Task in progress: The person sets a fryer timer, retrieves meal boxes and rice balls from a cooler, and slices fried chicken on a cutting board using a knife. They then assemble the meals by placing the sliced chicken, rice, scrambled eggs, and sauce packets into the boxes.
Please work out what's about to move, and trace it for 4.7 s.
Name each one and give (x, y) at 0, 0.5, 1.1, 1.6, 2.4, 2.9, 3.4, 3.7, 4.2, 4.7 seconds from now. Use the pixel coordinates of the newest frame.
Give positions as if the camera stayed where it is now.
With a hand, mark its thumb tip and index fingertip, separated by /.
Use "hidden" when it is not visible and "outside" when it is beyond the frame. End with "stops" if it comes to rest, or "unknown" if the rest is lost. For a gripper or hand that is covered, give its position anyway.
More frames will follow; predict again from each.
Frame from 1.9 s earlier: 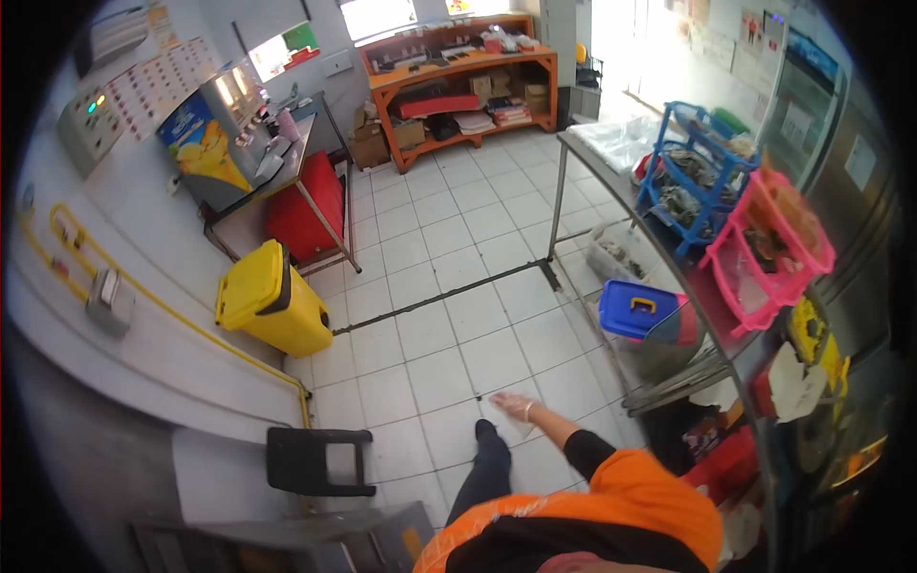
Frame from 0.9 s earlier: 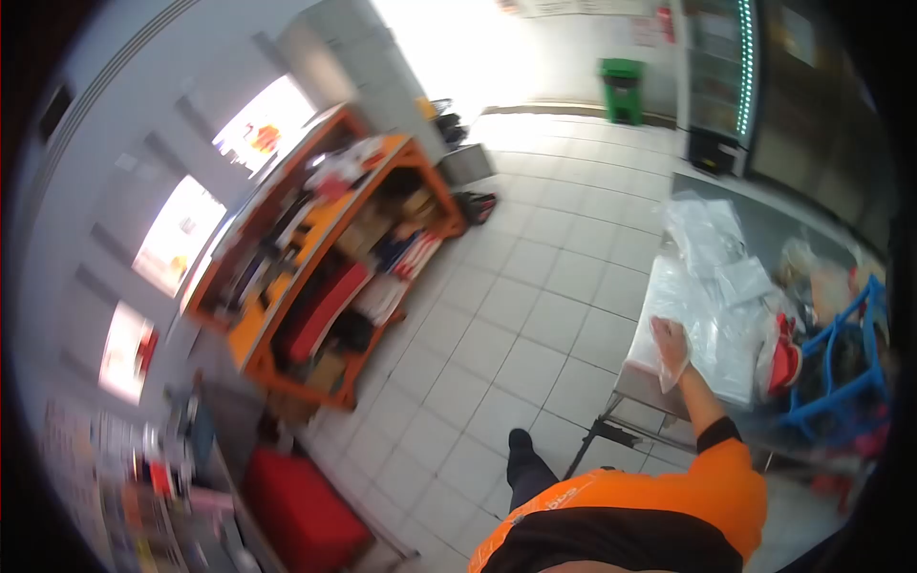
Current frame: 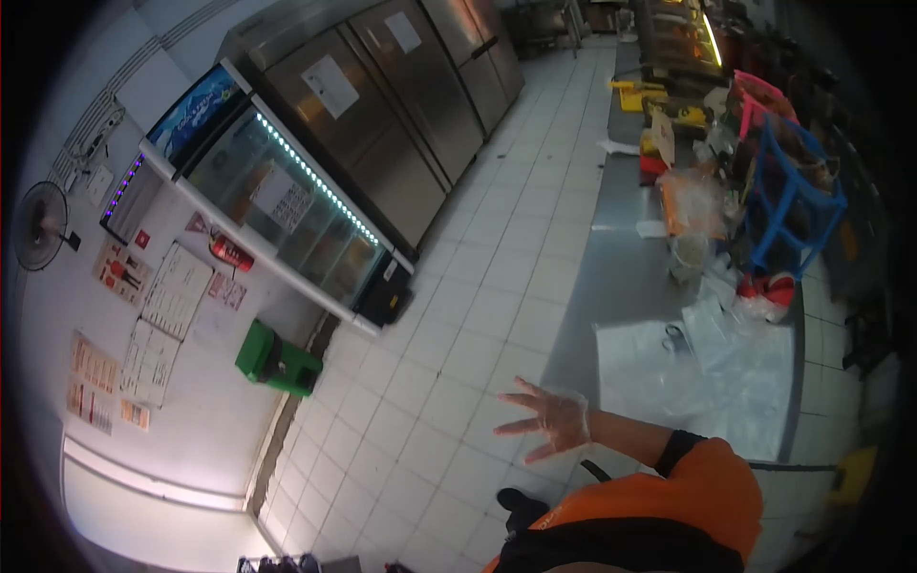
left hand: (469, 501)/(471, 500) (397, 349)/(398, 353) (446, 214)/(448, 219) (487, 120)/(487, 124) (567, 6)/outside (589, 10)/(593, 8) outside outside outside outside
right hand: (527, 456)/(503, 428) (474, 313)/(481, 293) (514, 146)/(518, 134) (565, 11)/outside outside outside outside outside stops

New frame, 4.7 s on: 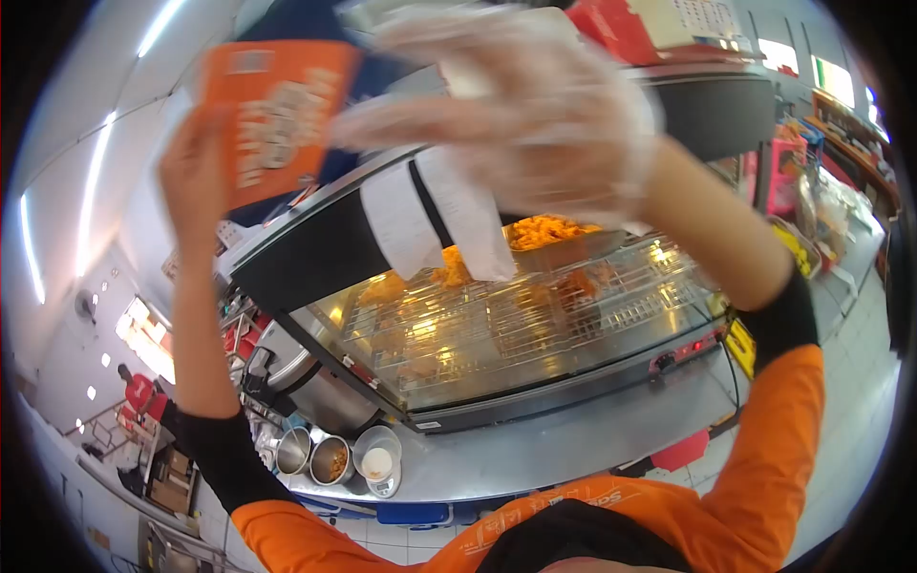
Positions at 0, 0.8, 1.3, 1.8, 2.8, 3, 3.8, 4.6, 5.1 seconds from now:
blue and orange meal box: (281, 115) (492, 455) (479, 481) (491, 441) stops
blue and orange meal box: hidden hidden (583, 451) (617, 402) hidden hidden hidden hidden hidden
left hand: (218, 113)/(219, 103) (525, 461)/(526, 459) (455, 495)/(455, 488) (477, 461)/(460, 440) outside outside (320, 562)/(322, 561) stops
right hand: (451, 108)/(362, 121) (536, 457)/(524, 431) (598, 388)/(594, 389) (535, 444)/(521, 434) (323, 534)/(325, 532) (317, 503)/(315, 499) (339, 471)/(340, 467) (344, 477)/(344, 473) (337, 475)/(333, 468)

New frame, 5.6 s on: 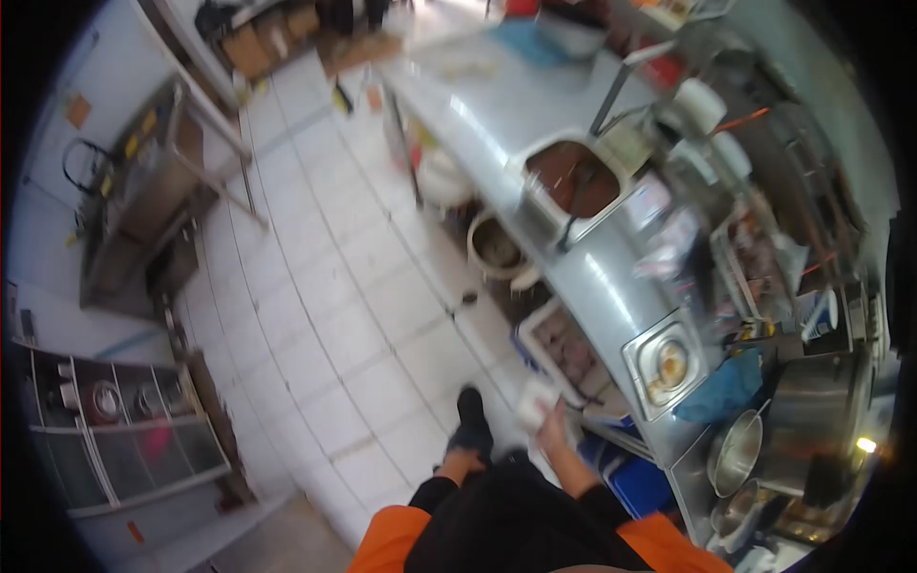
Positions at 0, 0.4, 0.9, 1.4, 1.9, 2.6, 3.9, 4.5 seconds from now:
wrapped rice ball: hidden hidden outside (741, 561) outside outside stops
wrapped rice ball: (536, 404) (567, 541) outside outside outside outside stops
left hand: (485, 468)/(478, 451) (592, 559)/(593, 546) outside (739, 571)/(744, 562) outside/(744, 568) unknown
right hand: (540, 407)/(557, 393) (579, 563)/(584, 539) outside outside outside unknown

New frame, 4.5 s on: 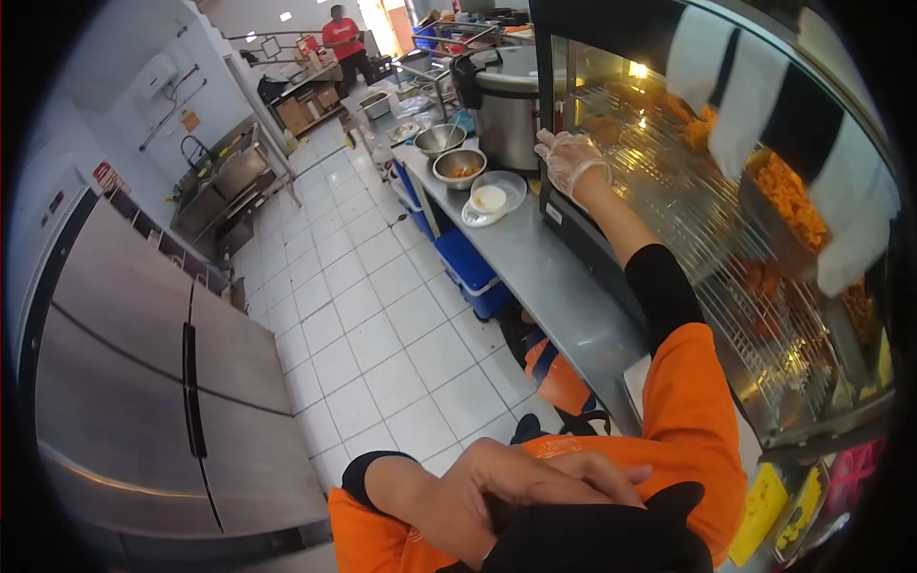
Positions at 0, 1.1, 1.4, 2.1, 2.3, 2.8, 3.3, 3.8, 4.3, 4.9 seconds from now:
sliding glass warmer door: (638, 179) (792, 356) (792, 356) (792, 356) (792, 356) (792, 356) (792, 356) hidden hidden hidden
fried chicken cutlet: hidden hidden hidden (661, 115) (680, 188) (711, 534) (736, 519) (736, 519) (736, 519) (738, 529)
fried chicken cutlet: hidden hidden hidden hidden (715, 207) (724, 536) (766, 514) (754, 507) (754, 507) (762, 499)
yellow-handled knife: (733, 508) (733, 508) (733, 508) (733, 508) (733, 508) (733, 508) (733, 508) (753, 487) (741, 537) (747, 559)
left hand: (508, 572)/(614, 518) (492, 240)/(515, 247) (481, 233)/(499, 235) (504, 260)/(520, 258) (509, 309)/(523, 310) (571, 440)/(582, 437) (703, 527)/(707, 532) (751, 521)/(758, 519) (807, 530)/(813, 534) (743, 551)/(778, 528)
right hand: (552, 155)/(544, 147) (594, 98)/(603, 84) (632, 76)/(644, 62) (629, 100)/(649, 92) (671, 190)/(697, 179) (728, 547)/(728, 547) (788, 521)/(787, 520) (725, 529)/(733, 521) outside/(740, 556) outside

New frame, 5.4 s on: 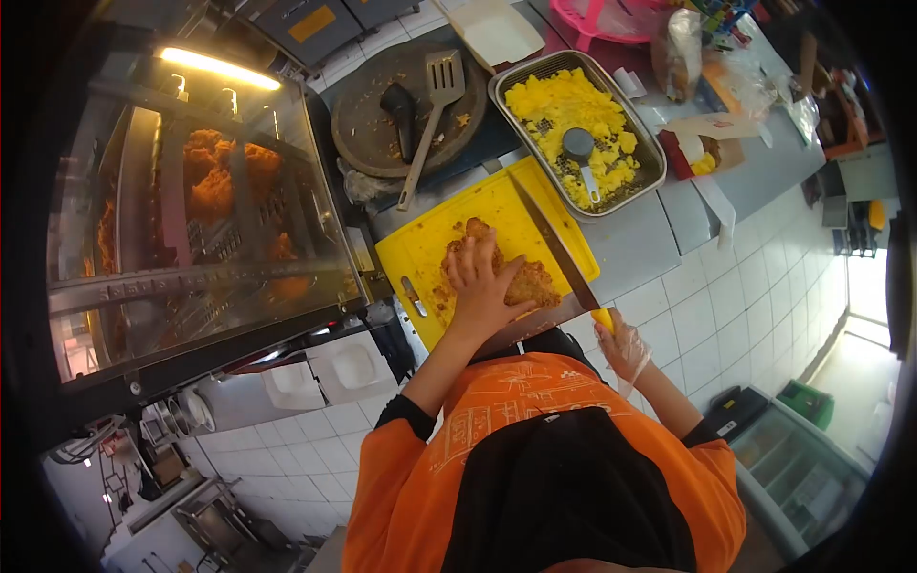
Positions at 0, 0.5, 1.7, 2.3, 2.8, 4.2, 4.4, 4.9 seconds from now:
fried chicken cutlet: (529, 285) (522, 282) (522, 266) stops
yellow-handled knife: (565, 258) (543, 268) (520, 292) (533, 292) (528, 280) (525, 266) (530, 266) (528, 254)
left hand: (534, 304)/(518, 254) (521, 293)/(484, 242) (494, 191)/(497, 180) (507, 178)/(512, 168) (503, 180)/(505, 166) (499, 168)/(500, 159) (510, 161)/(513, 151) (508, 155)/(507, 152)
right hand: (598, 327)/(601, 317) (584, 333)/(589, 319) (554, 333)/(566, 328) (568, 332)/(578, 316) (561, 311)/(571, 297) (563, 302)/(567, 285) (567, 305)/(572, 279) (570, 296)/(580, 279)

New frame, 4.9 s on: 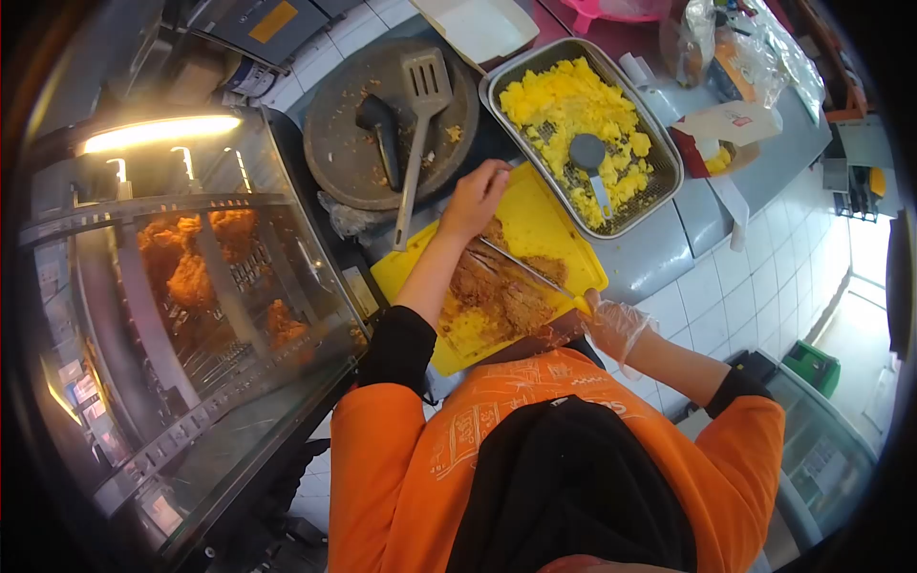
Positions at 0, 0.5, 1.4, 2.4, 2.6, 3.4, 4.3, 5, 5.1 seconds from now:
fried chicken cutlet: (530, 292) (530, 292) (530, 292) (530, 292) (530, 292) (530, 292) (508, 311) (374, 439) (361, 428)
yellow-handled knife: (537, 276) (557, 271) (544, 262) (516, 308) (519, 304) (514, 308) (434, 321) stops
left hand: (509, 176)/(508, 170) (531, 175)/(523, 180) (532, 178)/(520, 179) (492, 225)/(489, 211) (496, 233)/(496, 222) (476, 232)/(472, 220) (451, 449)/(452, 446) (372, 487)/(371, 483) (367, 486)/(367, 482)
right hand: (583, 321)/(593, 302) (599, 315)/(608, 295) (593, 307)/(596, 302) (557, 354)/(568, 339) (556, 356)/(562, 334) (545, 354)/(557, 337) (510, 337)/(500, 282) (374, 450)/(355, 431) (367, 435)/(355, 417)

